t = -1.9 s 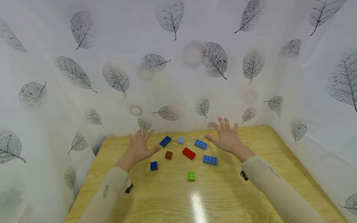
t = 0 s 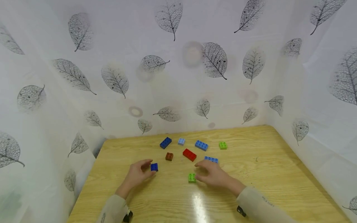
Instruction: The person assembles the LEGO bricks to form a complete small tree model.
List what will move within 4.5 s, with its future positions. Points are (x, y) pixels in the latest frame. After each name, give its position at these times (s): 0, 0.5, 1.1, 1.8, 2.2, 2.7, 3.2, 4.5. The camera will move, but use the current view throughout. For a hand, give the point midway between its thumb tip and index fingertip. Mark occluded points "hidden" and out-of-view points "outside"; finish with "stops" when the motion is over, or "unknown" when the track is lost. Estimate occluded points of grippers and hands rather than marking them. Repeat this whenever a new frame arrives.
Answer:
small dark blue square brick: (155, 167) (155, 167) (155, 167) (160, 167) (168, 169) (178, 170) (187, 172) (191, 175)
left hand: (154, 167) (153, 168) (153, 169) (159, 168) (167, 170) (177, 171) (186, 173) (191, 177)
right hand: (195, 172) (193, 178) stops

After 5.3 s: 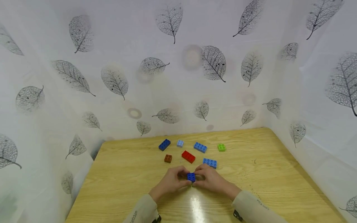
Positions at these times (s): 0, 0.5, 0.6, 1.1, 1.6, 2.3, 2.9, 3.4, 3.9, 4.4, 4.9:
lime green square brick: (221, 148) (221, 148) (221, 148) (221, 148) (221, 148) (221, 148) (221, 148) (222, 147) (220, 147) (212, 152) (204, 160)

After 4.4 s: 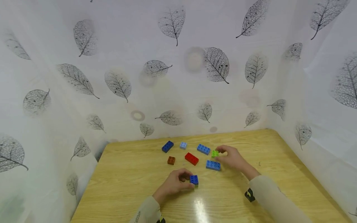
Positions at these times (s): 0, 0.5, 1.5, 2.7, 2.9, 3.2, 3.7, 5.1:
lime green square brick: (215, 154) (207, 162) (196, 175) (194, 178) stops
left hand: (194, 181) (193, 181) (193, 181) (193, 181) (193, 181) (193, 181) (193, 181) (165, 147)
right hand: (215, 155) (206, 163) (196, 177) (194, 180) stops

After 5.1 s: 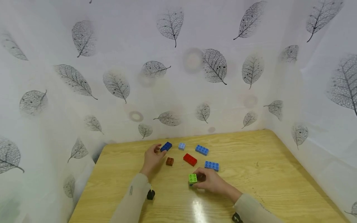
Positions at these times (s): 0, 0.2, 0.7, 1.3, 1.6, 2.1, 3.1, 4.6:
long dark blue brick: (166, 147) (166, 147) (166, 147) (166, 149) (168, 151) (172, 157) (181, 170) (185, 176)
left hand: (164, 148) (163, 149) (164, 150) (165, 151) (166, 153) (169, 159) (177, 173) (181, 179)

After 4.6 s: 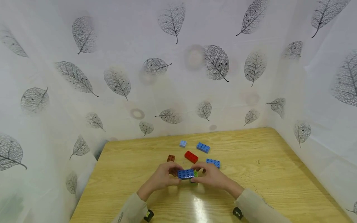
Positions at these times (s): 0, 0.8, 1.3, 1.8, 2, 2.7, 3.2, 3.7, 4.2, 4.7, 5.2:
left hand: (182, 177) (191, 175) stops
right hand: (190, 175) (190, 176) (190, 176) (190, 175) (193, 172) (211, 160) (212, 162) (212, 164) (213, 163) (212, 164) (206, 167)

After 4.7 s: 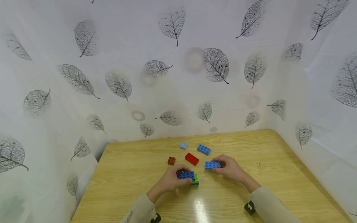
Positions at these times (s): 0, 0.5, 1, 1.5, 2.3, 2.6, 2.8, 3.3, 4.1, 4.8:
long light blue brick: (213, 165) (207, 168) (204, 171) (202, 174) stops
right hand: (212, 166) (207, 169) (203, 172) (201, 175) (198, 176) (198, 176) (198, 176) (198, 176) (198, 175) (207, 151)

